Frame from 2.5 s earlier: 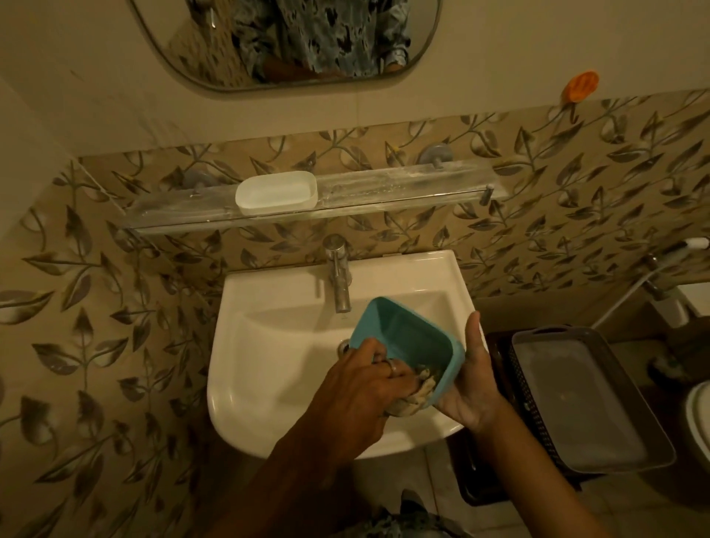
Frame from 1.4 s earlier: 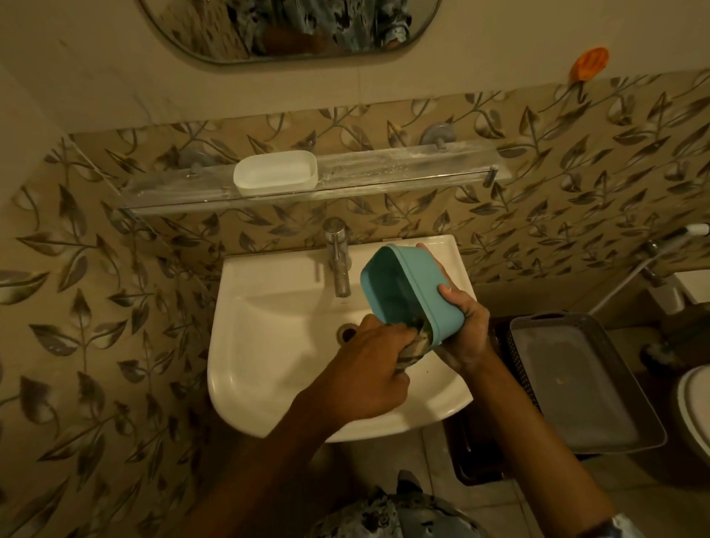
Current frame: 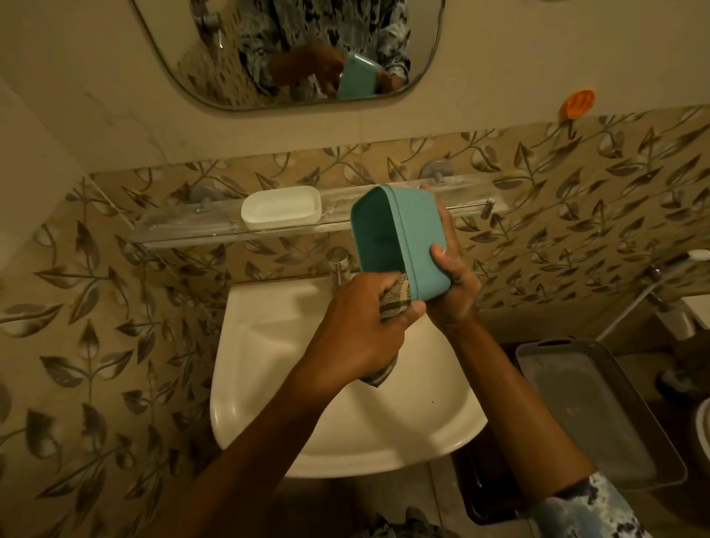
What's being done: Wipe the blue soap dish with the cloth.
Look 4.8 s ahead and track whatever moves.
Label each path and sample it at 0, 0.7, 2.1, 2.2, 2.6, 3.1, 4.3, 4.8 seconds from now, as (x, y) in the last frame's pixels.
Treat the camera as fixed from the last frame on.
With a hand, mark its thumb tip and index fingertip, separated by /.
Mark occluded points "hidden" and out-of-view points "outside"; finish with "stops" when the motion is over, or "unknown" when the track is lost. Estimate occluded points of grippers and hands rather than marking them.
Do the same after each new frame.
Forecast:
blue plastic soap dish: (402, 241) (402, 252) (387, 244) (392, 245) (388, 260) (398, 279) (398, 320) (404, 314)
checkered cloth: (392, 311) (398, 318) (382, 335) (389, 317) (373, 351) (385, 325) (364, 312) (356, 345)
left hand: (429, 296)/(425, 277) (402, 326)/(408, 304) (403, 289)/(414, 267) (402, 282)/(415, 248) (396, 311)/(403, 301) (389, 294)/(400, 279) (368, 261)/(372, 274) (364, 287)/(374, 300)
right hand: (425, 235)/(416, 204) (457, 226)/(405, 215) (423, 229)/(387, 226) (421, 235)/(385, 232) (410, 241)/(386, 238) (401, 272)/(384, 268) (391, 296)/(391, 279) (425, 301)/(406, 279)

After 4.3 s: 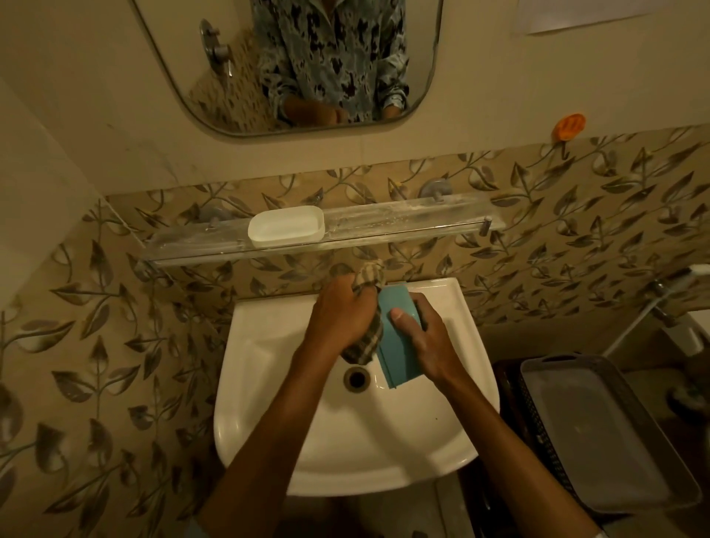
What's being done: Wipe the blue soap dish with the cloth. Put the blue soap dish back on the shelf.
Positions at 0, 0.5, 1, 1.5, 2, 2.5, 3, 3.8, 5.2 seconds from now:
blue plastic soap dish: (399, 335) (405, 329) (418, 321) (452, 330) (437, 341) (414, 315) (376, 229) (363, 201) (361, 207)
checkered cloth: (365, 327) (358, 359) (385, 387) (326, 367) (312, 297) (311, 289) (311, 289) (311, 289) (319, 305)
left hand: (370, 278)/(374, 290) (367, 303)/(376, 316) (379, 341)/(403, 361) (323, 341)/(330, 347) (311, 301)/(305, 301) (326, 328)/(326, 317) (348, 249)/(333, 219) (343, 219)/(320, 185) (316, 324)/(308, 308)
right hand: (392, 311)/(393, 295) (424, 317)/(407, 295) (420, 318)/(425, 286) (462, 324)/(481, 308) (455, 336)/(461, 320) (440, 312)/(434, 295) (407, 238)/(412, 212) (394, 214)/(393, 184) (404, 361)/(404, 335)

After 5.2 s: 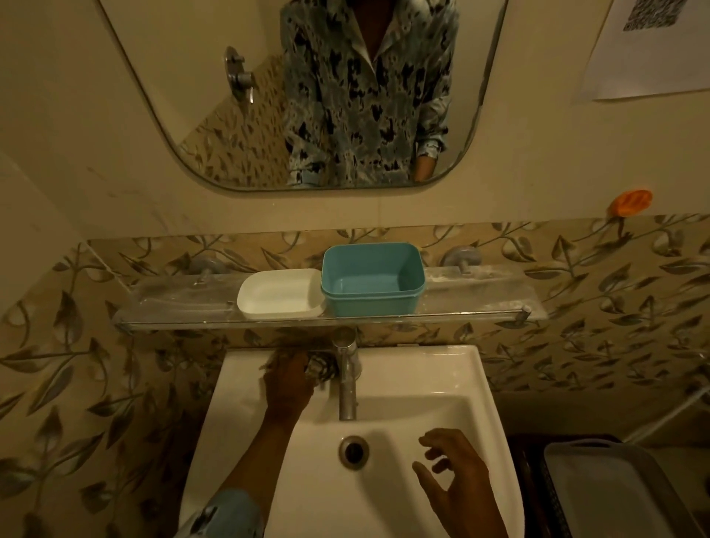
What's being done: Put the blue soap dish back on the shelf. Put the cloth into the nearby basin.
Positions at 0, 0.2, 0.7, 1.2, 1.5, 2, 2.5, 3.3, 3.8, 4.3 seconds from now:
checkered cloth: (317, 366) (311, 372) (290, 396) (298, 442) (351, 452) (380, 502) (392, 520) outside outside outside
left hand: (313, 387)/(305, 367) (299, 370)/(297, 373) (264, 374)/(274, 370) (274, 393)/(311, 397) (339, 456)/(333, 413) (391, 430)/(375, 444) (405, 434)/(394, 442) outside/(592, 536) outside (674, 495)/(664, 491)
right hand: (411, 469)/(414, 439) (394, 472)/(399, 451) (324, 446)/(329, 400) (340, 418)/(342, 425) (358, 391)/(367, 407) (409, 371)/(439, 417) (460, 450)/(483, 462) outside outside outside

